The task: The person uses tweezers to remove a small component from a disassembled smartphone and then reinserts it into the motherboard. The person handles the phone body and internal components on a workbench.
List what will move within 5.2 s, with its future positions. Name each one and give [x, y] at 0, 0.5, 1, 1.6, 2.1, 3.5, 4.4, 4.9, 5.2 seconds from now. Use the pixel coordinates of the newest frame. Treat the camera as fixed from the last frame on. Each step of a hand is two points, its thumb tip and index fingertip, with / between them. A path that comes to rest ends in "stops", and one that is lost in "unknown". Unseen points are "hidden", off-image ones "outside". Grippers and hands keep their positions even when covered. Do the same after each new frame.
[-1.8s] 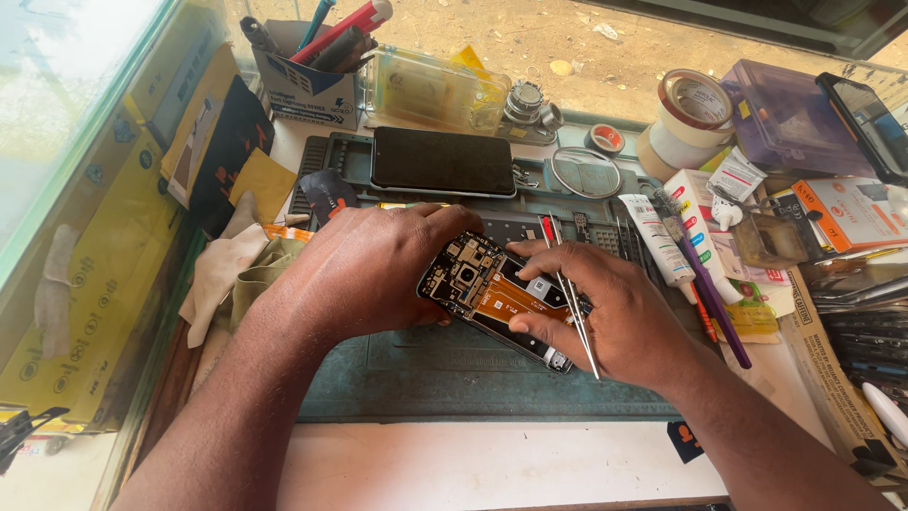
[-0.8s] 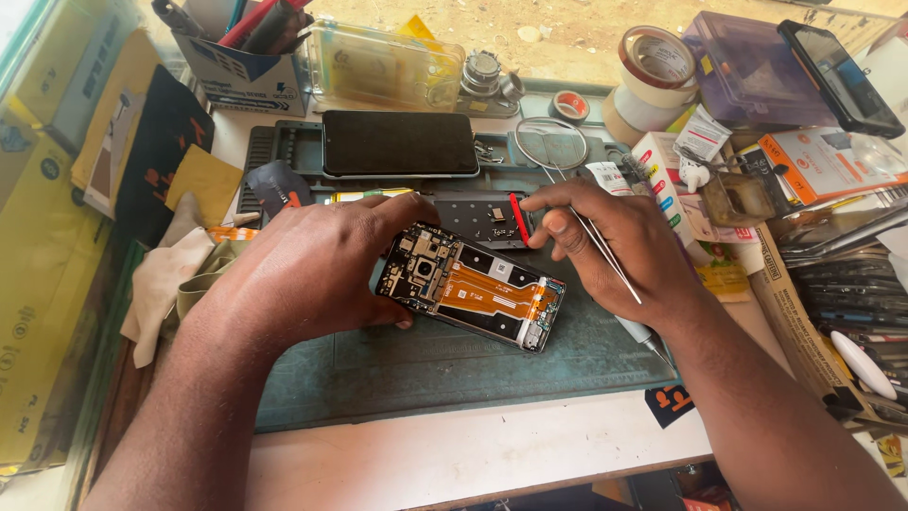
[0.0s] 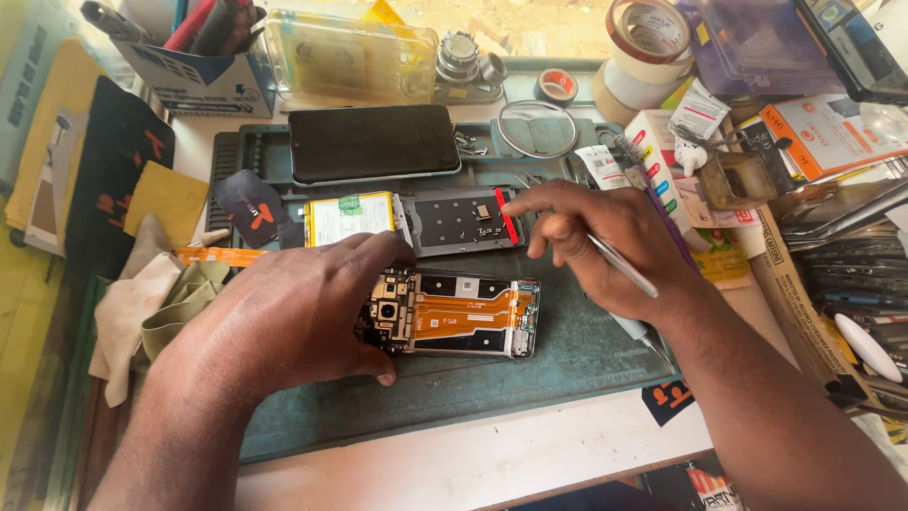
opened smartphone body with orange flex cable: [448, 314] [448, 319] [464, 311] [478, 287] [468, 296] [489, 296] stops
metal tweezers: [602, 244] [581, 237] [557, 263] [575, 254] [567, 259] [595, 209] [606, 209] [600, 216] [600, 216]
left hand: [382, 376]/[394, 265] [398, 386]/[398, 278] [408, 356]/[438, 246] [412, 282]/[427, 168] [413, 253]/[437, 203] [455, 311]/[459, 183] [457, 292]/[468, 229] [461, 294]/[470, 222] [464, 297]/[474, 225]
right hand: [546, 228]/[512, 210] [527, 228]/[518, 204] [509, 269]/[493, 246] [516, 264]/[506, 246] [511, 273]/[508, 261] [550, 202]/[533, 193] [554, 201]/[538, 196] [540, 209]/[534, 198] [539, 208]/[535, 197]

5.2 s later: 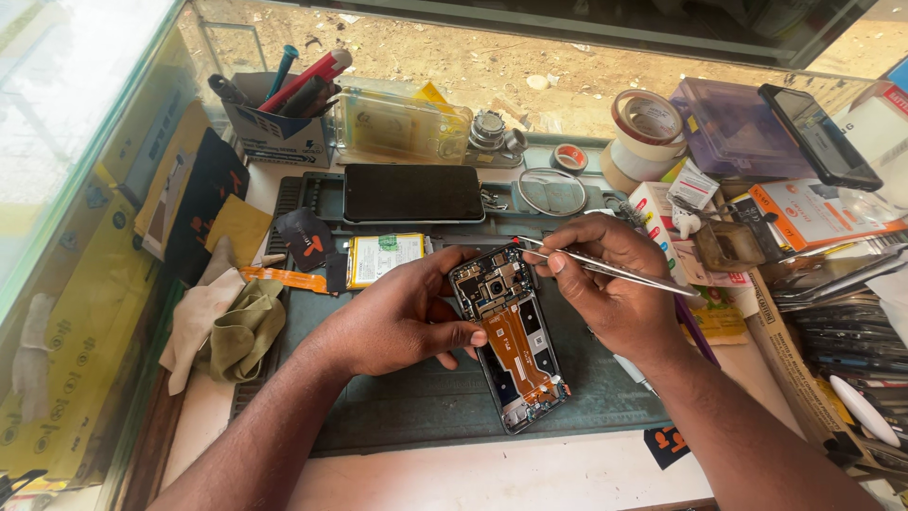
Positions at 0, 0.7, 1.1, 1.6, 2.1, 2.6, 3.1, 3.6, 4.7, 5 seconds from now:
opened smartphone body with orange flex cable: [508, 336] [509, 337] [507, 336] [504, 336] [501, 336] [501, 337] [504, 337] [504, 338] [492, 339] [483, 339]
metal tweezers: [607, 270] [605, 262] [612, 261] [610, 271] [608, 256] [609, 257] [612, 261] [611, 263] [572, 285] [580, 277]
left hand: [480, 335]/[493, 271] [481, 337]/[492, 269] [480, 337]/[491, 266] [478, 336]/[487, 265] [476, 337]/[487, 266] [472, 337]/[490, 262] [473, 335]/[489, 265] [469, 337]/[484, 266] [446, 271]/[464, 265] [424, 262]/[445, 255]
right hand: [553, 259]/[549, 250] [548, 258]/[546, 249] [559, 254]/[552, 247] [549, 270]/[552, 262] [552, 262]/[553, 259] [556, 262]/[555, 258] [561, 262]/[560, 253] [562, 264]/[559, 256] [523, 295]/[517, 281] [537, 282]/[528, 269]

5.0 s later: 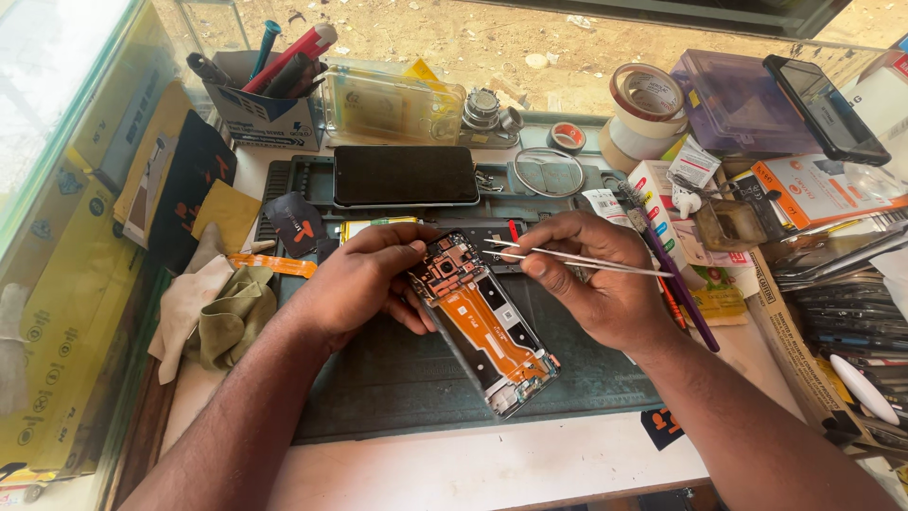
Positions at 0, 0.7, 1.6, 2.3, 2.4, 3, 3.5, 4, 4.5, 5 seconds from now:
opened smartphone body with orange flex cable: [481, 324] [460, 332] [463, 357] [469, 345] [469, 345] [469, 341] [472, 334] [476, 332] stops
metal tweezers: [577, 260] [558, 262] [541, 314] [544, 306] [544, 306] [545, 309] [543, 300] [547, 311] [555, 297] [558, 305]
left hand: [420, 246]/[441, 240] [404, 247]/[422, 244] [420, 267]/[416, 292] [419, 256]/[424, 278] [420, 256]/[423, 280] [421, 248]/[424, 277] [415, 243]/[426, 270] [420, 233]/[429, 262] [421, 231]/[428, 260] [422, 225]/[435, 254]
right hand: [534, 265]/[525, 252] [539, 264]/[509, 228] [498, 319]/[487, 296] [500, 305]/[492, 290] [500, 306]/[493, 291] [500, 312]/[486, 288] [500, 306]/[489, 284] [508, 314]/[495, 296] [509, 301]/[501, 285] [515, 304]/[503, 293]

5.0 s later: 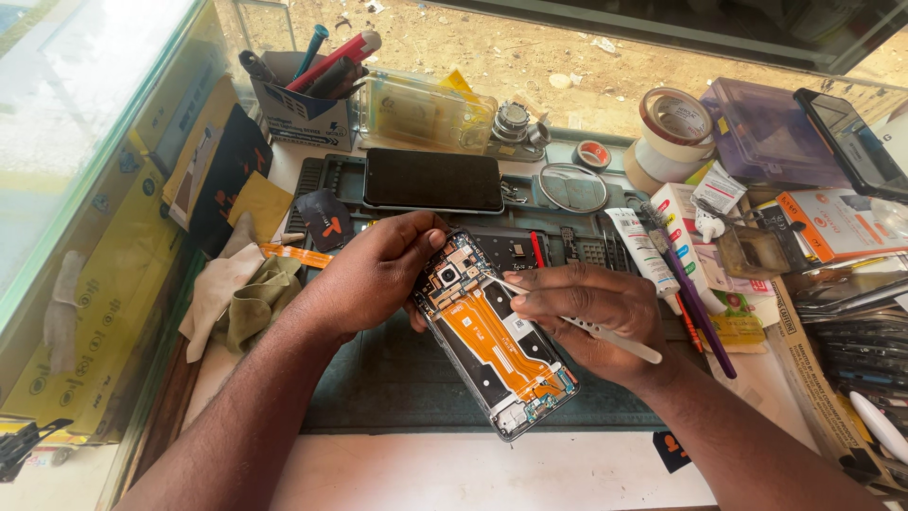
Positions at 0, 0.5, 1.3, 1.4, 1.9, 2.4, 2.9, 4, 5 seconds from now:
opened smartphone body with orange flex cable: [494, 336] [494, 335] [495, 335] [497, 335] [501, 341] [494, 332] [500, 329] [519, 320] [518, 333]
metal tweezers: [573, 318] [571, 317] [578, 322] [581, 323] [586, 324] [591, 314] [585, 277] [585, 271] [572, 283]
left hand: [443, 230]/[453, 259] [443, 231]/[452, 257] [453, 236]/[458, 257] [455, 237]/[462, 258] [458, 244]/[461, 264] [453, 239]/[459, 257] [462, 235]/[467, 259] [465, 266]/[463, 270] [467, 281]/[454, 275]
right hand: [530, 314]/[519, 302] [524, 317]/[514, 299] [534, 318]/[531, 301] [540, 317]/[538, 302] [549, 316]/[548, 306] [549, 300]/[550, 288] [547, 278]/[530, 250] [552, 294]/[561, 286] [536, 308]/[536, 286]

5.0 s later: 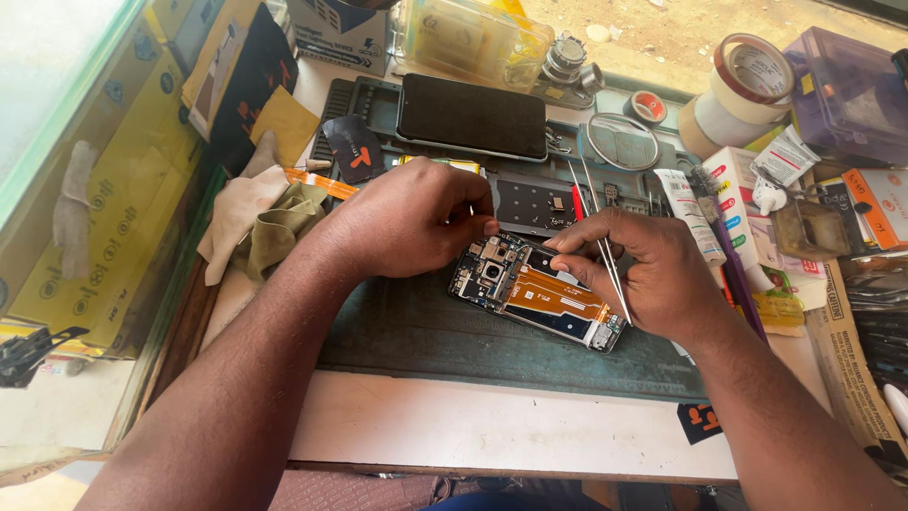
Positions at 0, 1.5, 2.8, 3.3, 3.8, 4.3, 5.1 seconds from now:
left hand: [492, 232]/[479, 224] [480, 274]/[485, 232] [466, 258]/[488, 229] [462, 249]/[487, 230] [461, 247]/[487, 229] [476, 245]/[488, 227] [480, 223]/[489, 222]

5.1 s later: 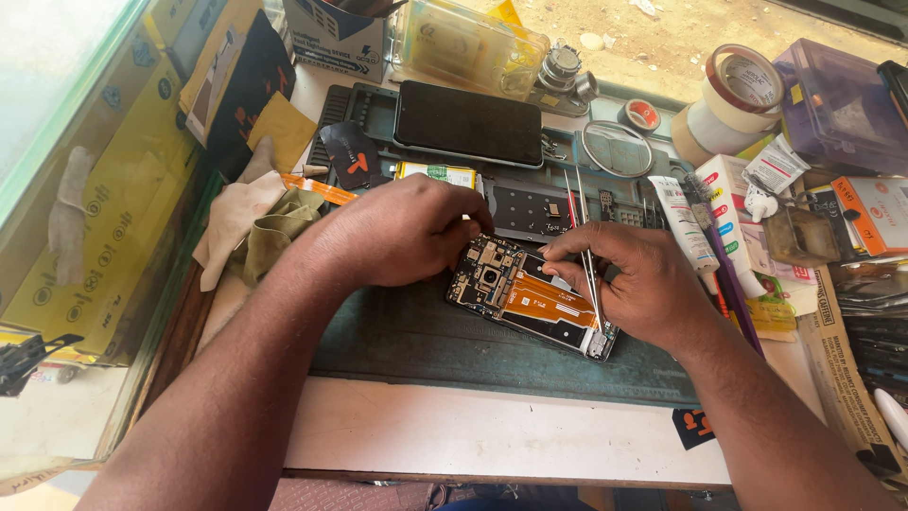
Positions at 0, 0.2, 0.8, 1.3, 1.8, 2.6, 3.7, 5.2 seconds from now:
opened smartphone body with orange flex cable: [532, 295] [532, 294] [532, 295] [532, 295] [532, 295] [532, 295] [499, 286] [495, 297]
metal tweezers: [587, 254] [587, 253] [586, 253] [586, 254] [587, 253] [588, 254] [601, 248] [663, 229]
left hand: [477, 228]/[486, 228] [461, 233]/[469, 232] [472, 246]/[457, 243] [470, 227]/[452, 242] [471, 223]/[458, 234] [480, 239]/[464, 229] [460, 232]/[421, 226] [465, 280]/[442, 251]
right hand: [550, 276]/[554, 252] [549, 274]/[553, 252] [550, 275]/[553, 252] [549, 276]/[553, 252] [550, 275]/[552, 251] [549, 277]/[553, 252] [565, 272]/[569, 252] [621, 200]/[619, 193]

